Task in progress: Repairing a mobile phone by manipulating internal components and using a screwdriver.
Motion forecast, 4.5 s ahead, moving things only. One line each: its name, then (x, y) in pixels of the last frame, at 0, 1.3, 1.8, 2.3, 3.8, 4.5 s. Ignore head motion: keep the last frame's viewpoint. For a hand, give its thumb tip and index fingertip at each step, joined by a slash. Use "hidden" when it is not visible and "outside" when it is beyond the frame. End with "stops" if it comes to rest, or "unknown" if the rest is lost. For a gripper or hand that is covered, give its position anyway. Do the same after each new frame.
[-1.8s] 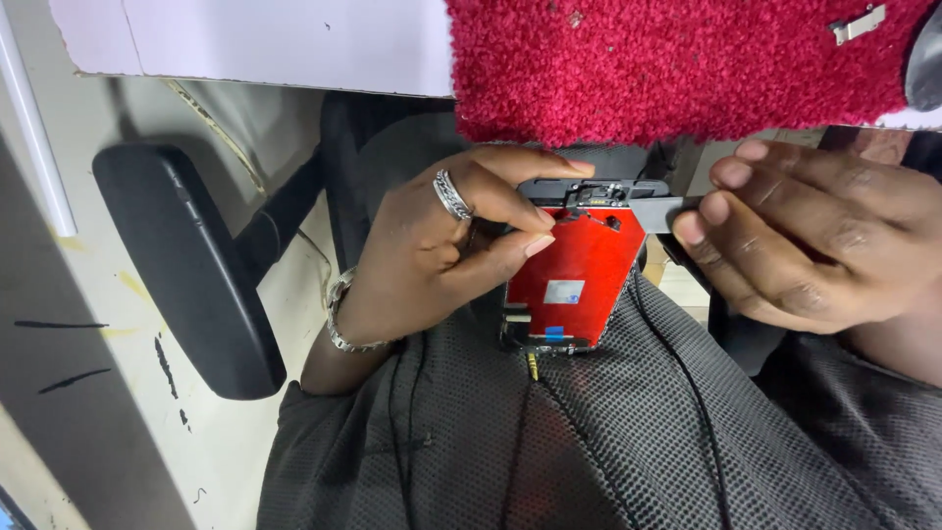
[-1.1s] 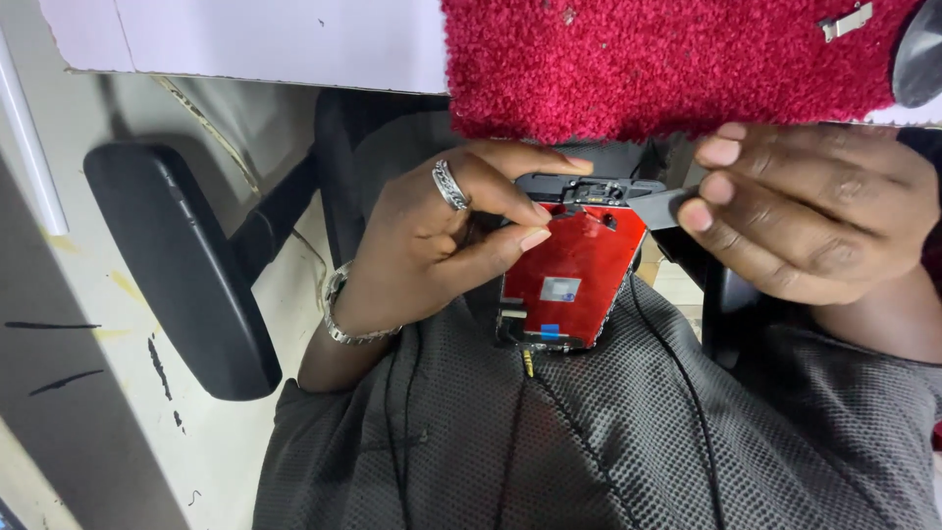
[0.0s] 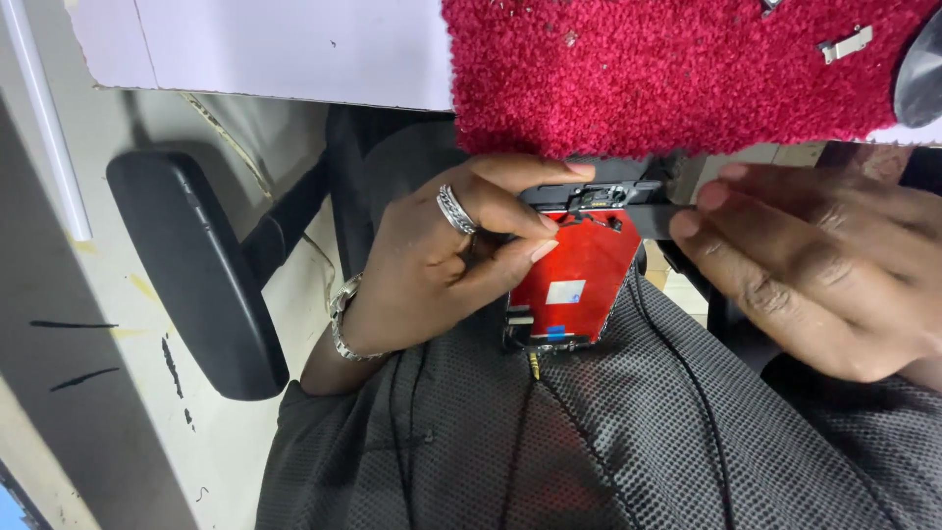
flat metal pry tool: (653, 221) (648, 238) (651, 231) (647, 229) (648, 243) (647, 239)
left hand: (552, 236)/(539, 241) (551, 244)/(535, 244) (551, 243)/(545, 228) (554, 252)/(560, 204) (554, 262)/(554, 216) (555, 259)/(555, 211)
right hand: (697, 243)/(678, 224) (666, 245)/(663, 256) (673, 244)/(675, 241) (677, 249)/(668, 231) (696, 241)/(676, 254) (673, 239)/(671, 254)

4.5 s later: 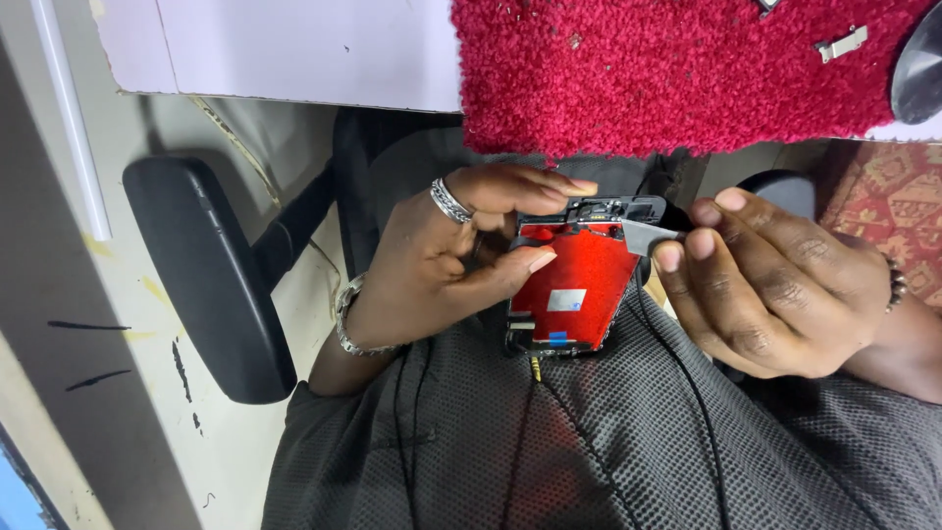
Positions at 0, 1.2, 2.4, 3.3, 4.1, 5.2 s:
red-backed phone screen: (571, 278) (587, 242) (599, 245) (597, 248) (622, 222) (625, 209)
flat metal pry tool: (648, 237) (685, 179) (669, 196) (668, 194) (757, 148) (672, 162)
small black flex cable: (592, 228) (615, 205) (610, 203) (611, 207) (625, 175) (646, 199)
left hand: (558, 256)/(557, 208) (570, 211)/(604, 183) (572, 208)/(601, 181) (573, 213)/(601, 180) (581, 203)/(600, 158) (638, 213)/(615, 175)
right hand: (673, 236)/(671, 251) (690, 193)/(710, 147) (675, 206)/(692, 189) (686, 204)/(684, 185) (764, 186)/(750, 178) (645, 226)/(673, 226)

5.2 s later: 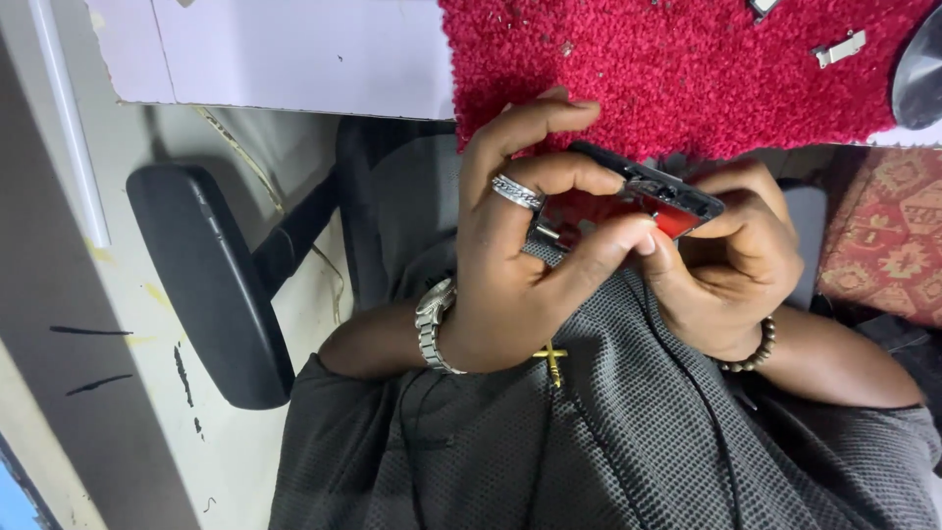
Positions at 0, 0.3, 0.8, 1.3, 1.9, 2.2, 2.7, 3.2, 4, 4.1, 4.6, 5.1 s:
red-backed phone screen: (621, 211) (630, 217) (612, 220) (619, 228) (638, 228) (624, 231) (622, 230) (613, 233) (609, 225) stops
flat metal pry tool: (670, 163) (666, 166) (664, 185) (663, 204) (664, 189) hidden hidden hidden hidden hidden hidden hidden
small black flex cable: (642, 200) (638, 206) (626, 208) (602, 224) (612, 215) (628, 215) (621, 213) (618, 207) stops
left hand: (631, 214)/(608, 176) (601, 194)/(608, 176) (575, 188)/(597, 175) (569, 211)/(575, 183) (622, 223)/(597, 200) (600, 202)/(599, 187) (599, 199)/(599, 182) (590, 187)/(596, 180) (585, 186)/(592, 185) (586, 186)/(592, 185) stops

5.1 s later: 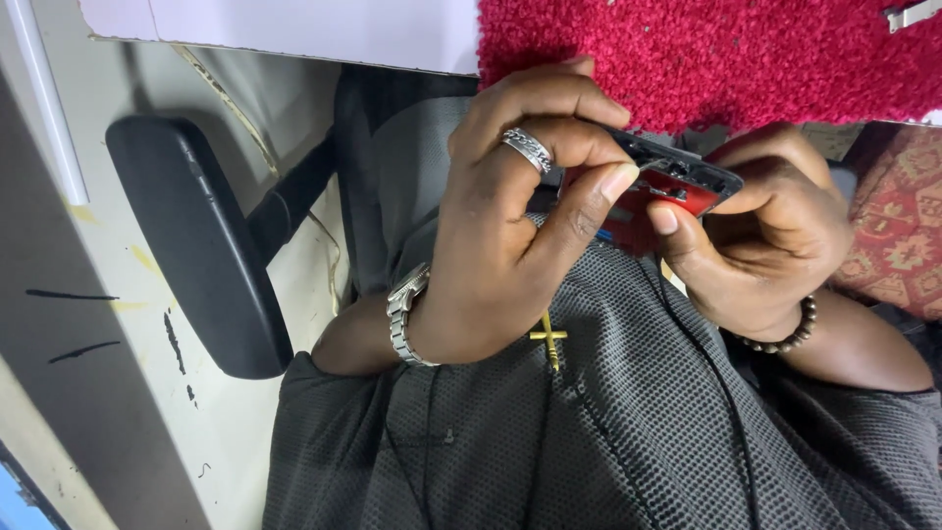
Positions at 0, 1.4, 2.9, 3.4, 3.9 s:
red-backed phone screen: (639, 200) (649, 208) hidden outside (680, 67)
small black flex cable: (658, 184) (649, 197) (590, 100) (626, 106) (654, 79)
left hand: (623, 164)/(630, 158) (616, 181)/(624, 175) (537, 97)/(539, 94) (569, 105)/(569, 94) (587, 42)/(595, 44)

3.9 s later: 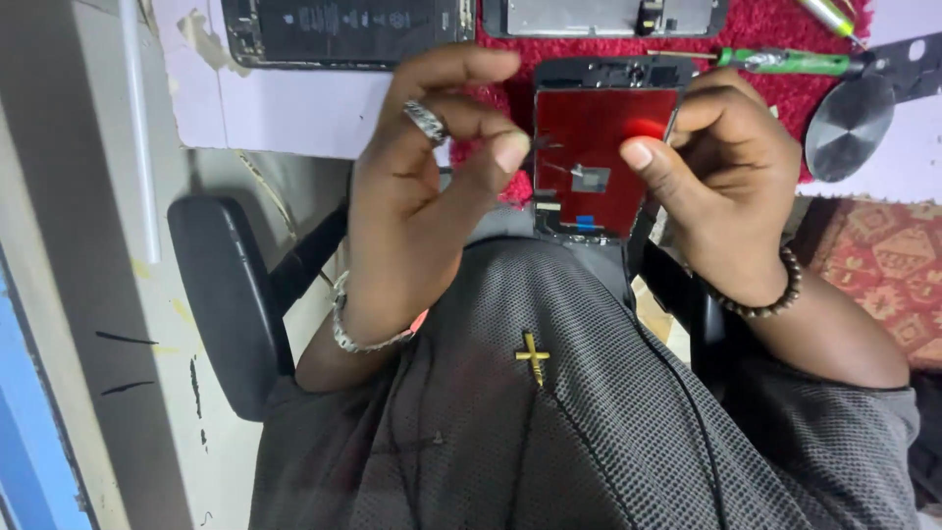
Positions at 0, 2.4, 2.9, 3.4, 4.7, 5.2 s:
red-backed phone screen: (601, 147) (585, 136) (585, 132) (610, 15) (605, 114) (605, 114)
small black flex cable: (553, 159) (569, 86) (580, 49) outside (623, 168) (640, 190)
gray metal-backed phone screen: (603, 16) (592, 2) outside outside (619, 196) (646, 188)
left hand: (508, 138)/(515, 139) (538, 80)/(539, 73) (547, 41)/(558, 27) outside (594, 150)/(589, 156) (610, 191)/(609, 184)
right hand: (630, 136)/(657, 140) outside outside outside (623, 207)/(667, 154) (622, 216)/(672, 169)

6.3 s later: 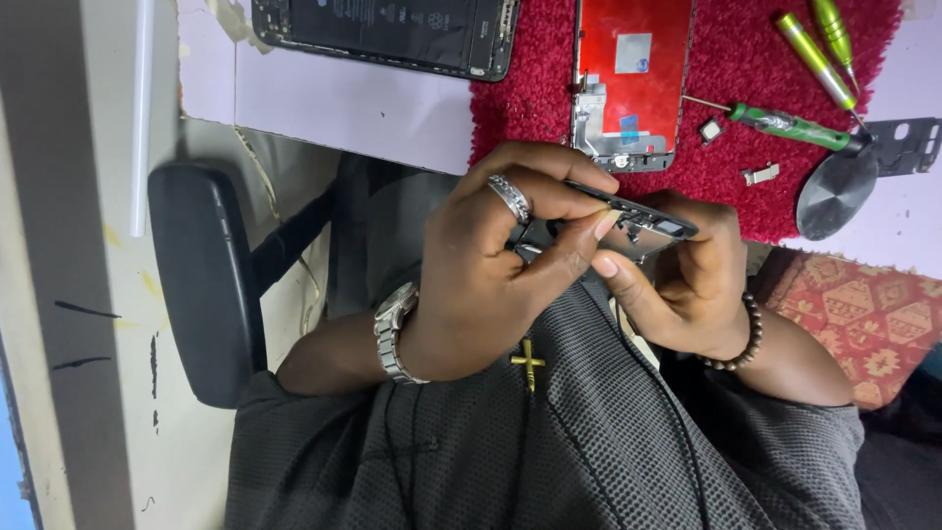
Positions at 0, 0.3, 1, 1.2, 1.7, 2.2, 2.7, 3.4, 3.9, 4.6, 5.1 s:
small black flex cable: (629, 225) (607, 270) (598, 288) (605, 285) (607, 287) (605, 288) (596, 283) (590, 276) (589, 277) (587, 264) (597, 274)
gray metal-backed phone screen: (630, 233) (610, 274) (605, 295) (606, 288) (606, 284) (601, 280) (589, 278) (566, 296) (566, 295) (562, 277) (570, 298)
left hand: (606, 214)/(598, 206) (593, 260)/(581, 255) (588, 282)/(578, 280) (594, 280)/(582, 281) (596, 275)/(579, 281) (590, 276)/(578, 283) (582, 280)/(565, 282) (573, 260)/(550, 238) (573, 260)/(554, 241) (587, 288)/(571, 239) (565, 269)/(586, 260)
right hand: (609, 264)/(649, 224) (610, 303)/(625, 275) (634, 326)/(626, 280) (637, 302)/(628, 270) (619, 295)/(618, 272) (622, 292)/(619, 275) (612, 284)/(619, 270) (618, 278)/(612, 250) (608, 289)/(625, 281) (601, 270)/(613, 271) (601, 277)/(611, 278)

